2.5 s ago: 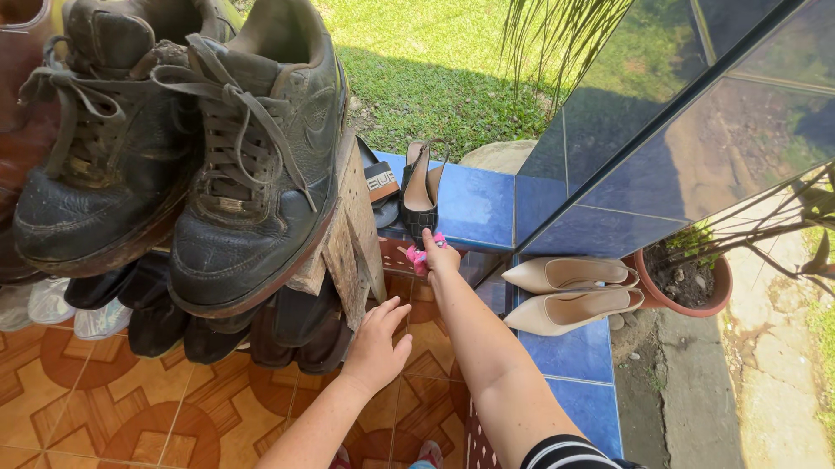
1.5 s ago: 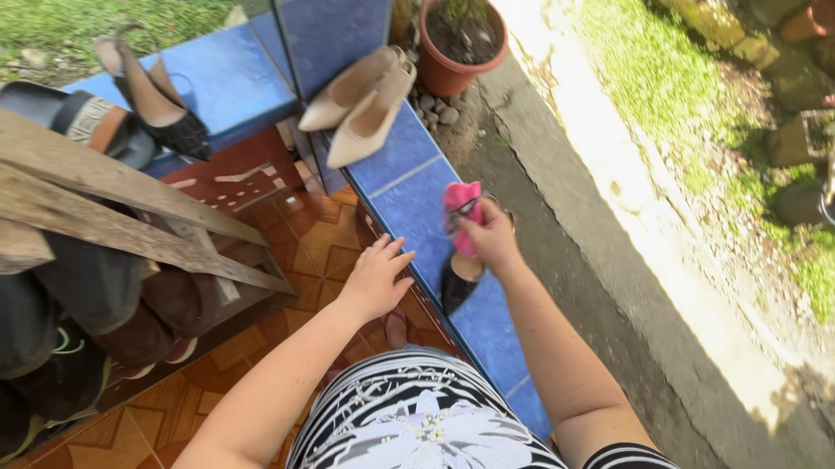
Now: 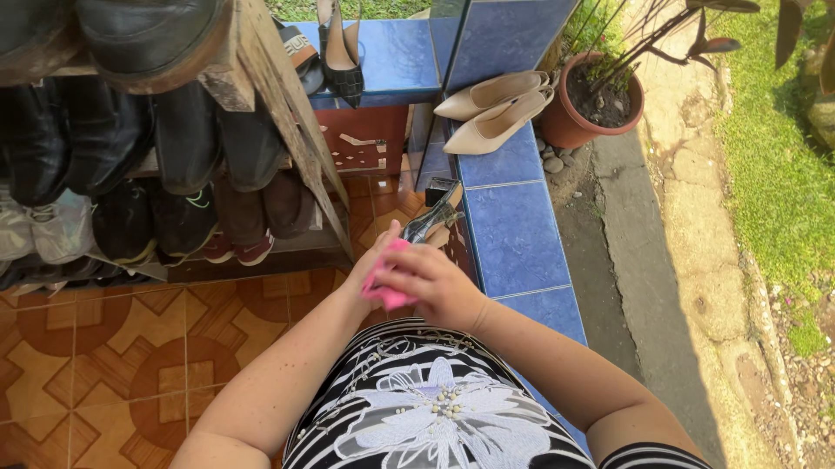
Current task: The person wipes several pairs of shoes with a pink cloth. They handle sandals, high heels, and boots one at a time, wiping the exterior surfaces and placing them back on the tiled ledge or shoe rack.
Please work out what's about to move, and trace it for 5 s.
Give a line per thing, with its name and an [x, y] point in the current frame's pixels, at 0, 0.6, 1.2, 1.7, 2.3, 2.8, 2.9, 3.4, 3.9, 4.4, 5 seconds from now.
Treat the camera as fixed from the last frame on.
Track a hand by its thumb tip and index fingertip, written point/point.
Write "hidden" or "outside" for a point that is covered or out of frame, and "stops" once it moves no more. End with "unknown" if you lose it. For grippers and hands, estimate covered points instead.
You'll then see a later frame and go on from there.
pink cloth: [389, 278] [404, 291] [436, 215] [454, 188] [467, 184] [459, 198] [432, 202] [411, 214] [429, 213] [454, 223] [422, 223]
black slingback heel: [428, 224] [428, 216] [424, 254] [417, 254] [409, 242] [415, 219] [408, 230] [398, 242] [400, 230] [406, 233] [394, 238]
left hand: [389, 224]/[404, 232] [390, 247]/[405, 230] [408, 270]/[416, 231] [393, 285]/[407, 244] [367, 275]/[382, 223] [401, 233]/[390, 221] [399, 236]/[389, 225] [398, 237]/[392, 223] [392, 231]/[395, 224] [369, 207]/[373, 209] [366, 208]/[371, 208]
right hand: [415, 287]/[385, 267] [409, 304]/[388, 294] [441, 235]/[421, 209] [470, 197]/[445, 183] [464, 174]/[452, 180] [449, 198]/[447, 189] [433, 228]/[431, 198] [419, 245]/[405, 223] [436, 224]/[427, 204] [461, 221]/[452, 205] [428, 258]/[407, 235]

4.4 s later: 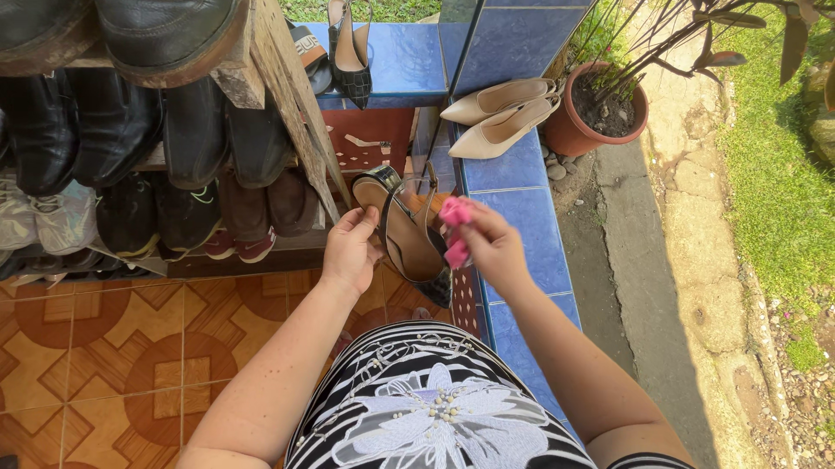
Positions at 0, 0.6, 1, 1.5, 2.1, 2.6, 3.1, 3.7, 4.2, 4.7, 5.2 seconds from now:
pink cloth: [455, 228] [423, 227] [436, 220] [398, 279] [394, 278] [433, 216] [389, 277] [393, 273] [442, 244] [437, 243] [420, 237]
black slingback heel: [407, 237] [395, 242] [408, 236] [370, 218] [366, 219] [378, 237] [368, 218] [370, 214] [413, 223] [397, 224] [410, 214]
left hand: [372, 210]/[376, 212] [368, 211]/[374, 211] [399, 215]/[380, 193] [366, 208]/[359, 187] [364, 215]/[356, 194] [375, 219]/[380, 206] [365, 212]/[365, 205] [365, 216]/[352, 189] [362, 195]/[390, 189] [401, 236]/[389, 181] [404, 227]/[406, 178]
right hand: [462, 227]/[454, 210] [428, 262]/[409, 239] [429, 231]/[429, 210] [419, 303]/[391, 283] [415, 309]/[384, 291] [450, 231]/[426, 203] [414, 301]/[379, 281] [420, 295]/[385, 282] [426, 234]/[425, 225] [435, 239]/[427, 215] [426, 238]/[417, 228]

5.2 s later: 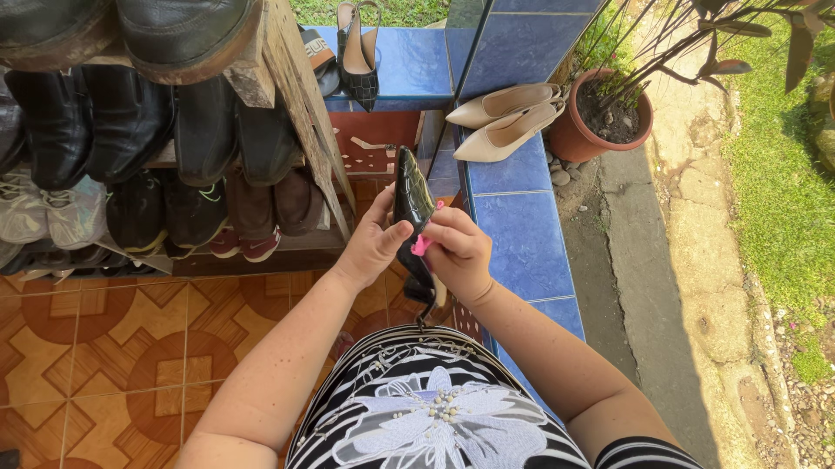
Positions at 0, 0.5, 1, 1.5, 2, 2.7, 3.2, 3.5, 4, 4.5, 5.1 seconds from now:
pink cloth: [423, 238] [463, 219] [429, 265] [451, 268] [437, 263] [443, 267] [444, 273] [447, 273] [453, 211] [458, 254] [430, 263]
black slingback heel: [414, 215] [430, 224] [404, 215] [372, 196] [367, 194] [411, 174] [400, 177] [389, 185] [355, 247] [369, 235] [404, 229]
left hand: [407, 228]/[410, 180] [443, 252]/[426, 183] [407, 221]/[398, 172] [345, 178]/[359, 161] [342, 167]/[345, 155] [416, 221]/[410, 200] [424, 249]/[425, 237] [425, 251]/[419, 225] [424, 229]/[429, 206] [429, 241]/[442, 218] [408, 241]/[416, 240]
right hand: [429, 239]/[420, 228] [444, 207]/[469, 205] [423, 268]/[429, 264] [451, 270]/[444, 247] [434, 274]/[432, 264] [468, 241]/[436, 231] [463, 238]/[432, 240] [456, 234]/[433, 230] [431, 249]/[437, 217] [455, 252]/[447, 230] [412, 285]/[423, 256]

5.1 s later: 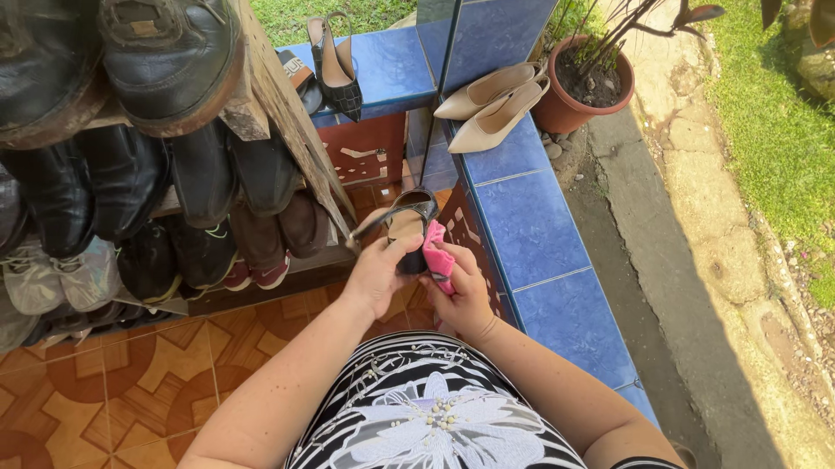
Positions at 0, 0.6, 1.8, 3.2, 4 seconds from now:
pink cloth: [437, 257] [486, 264] [386, 146] [477, 186] [476, 91]
black slingback heel: [337, 76] [337, 76] [319, 63] [310, 51] [310, 51]
black slingback heel: [407, 228] [395, 238] [358, 60] [348, 50] [348, 50]
beige slingback heel: [483, 91] [483, 91] [483, 91] [483, 79] [426, 105]
beige slingback heel: [497, 120] [497, 120] [497, 120] [501, 99] [463, 105]
left hand: [412, 239]/[419, 236] [349, 272]/[376, 247] [349, 122]/[350, 129] [462, 142]/[471, 121] [432, 161]/[431, 144]
right hand: [422, 281]/[429, 251] [479, 224]/[465, 226] [380, 119]/[390, 106] [474, 217]/[468, 187] [476, 118]/[475, 98]

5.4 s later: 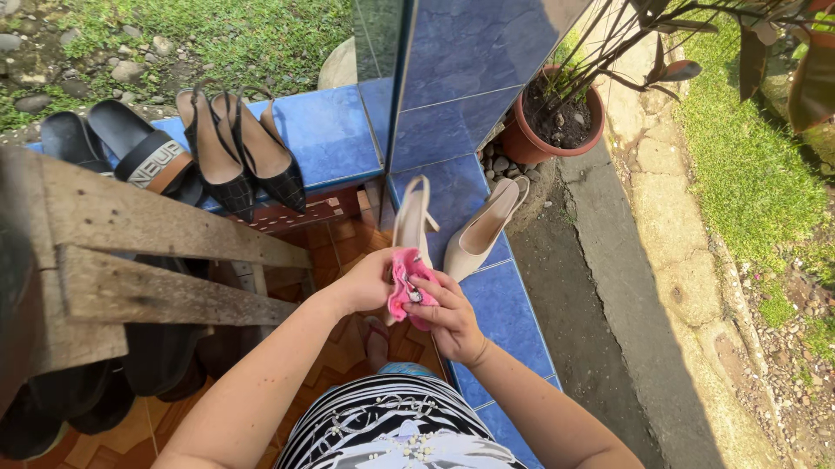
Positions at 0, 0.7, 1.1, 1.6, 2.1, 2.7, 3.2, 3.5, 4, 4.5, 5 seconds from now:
pink cloth: [410, 285] [389, 288] [385, 365] [393, 295] [360, 399] [352, 367] [353, 335] [419, 351] [403, 336] [376, 220] [370, 236]
beige slingback heel: [411, 234] [319, 401] [300, 450] [310, 447] [292, 415] [310, 411] [287, 368] [301, 409] [344, 265] [341, 153] [335, 157]
left hand: [419, 293]/[426, 270] [312, 422]/[320, 402] outside/[281, 468] [335, 444]/[341, 402] [367, 406]/[377, 359] [191, 399]/[325, 314] [191, 376]/[307, 296] [354, 379]/[347, 306] [381, 307]/[385, 262] [342, 294]/[334, 248] [340, 303]/[330, 259]
right hand: [423, 316]/[405, 306] [403, 298]/[385, 275] [377, 345]/[357, 337] [399, 294]/[398, 276] [375, 412]/[357, 389] [379, 397]/[346, 391] [375, 373]/[344, 366] [418, 330]/[407, 314] [405, 313]/[394, 303] [375, 198]/[371, 198] [367, 218]/[364, 218]

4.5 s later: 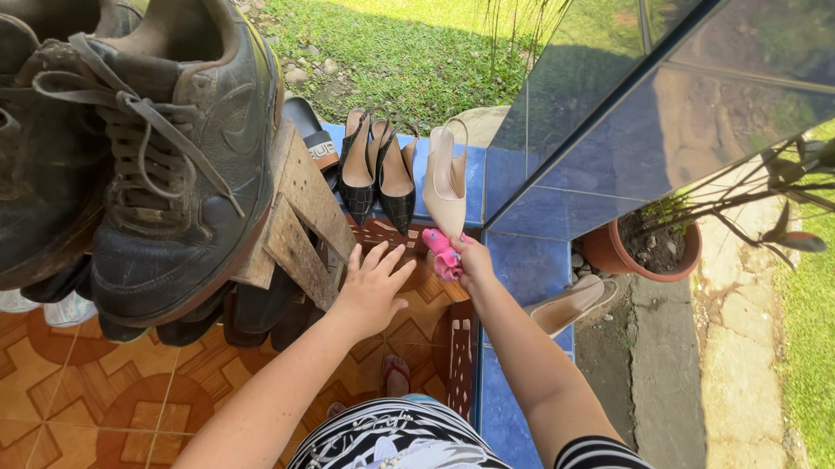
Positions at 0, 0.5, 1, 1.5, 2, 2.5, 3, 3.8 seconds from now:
pink cloth: [444, 253] [433, 266] [491, 340] [457, 361] [410, 391] [420, 352] [399, 324] [401, 306]
beige slingback heel: [569, 306] [569, 306] [550, 307] [477, 301] [385, 341] [406, 368] [390, 396] [388, 390]
left hand: [403, 305]/[413, 262] [397, 312]/[404, 270] [425, 336]/[441, 280] [429, 307]/[421, 288] [433, 341]/[415, 366] [330, 327]/[421, 331] [301, 339]/[404, 326] [299, 323]/[404, 311]
right hand: [451, 234]/[446, 232] [437, 248]/[433, 247] [490, 333]/[537, 311] [459, 365]/[468, 323] [432, 392]/[424, 386] [440, 368]/[420, 342] [413, 352]/[393, 330] [416, 322]/[401, 300]

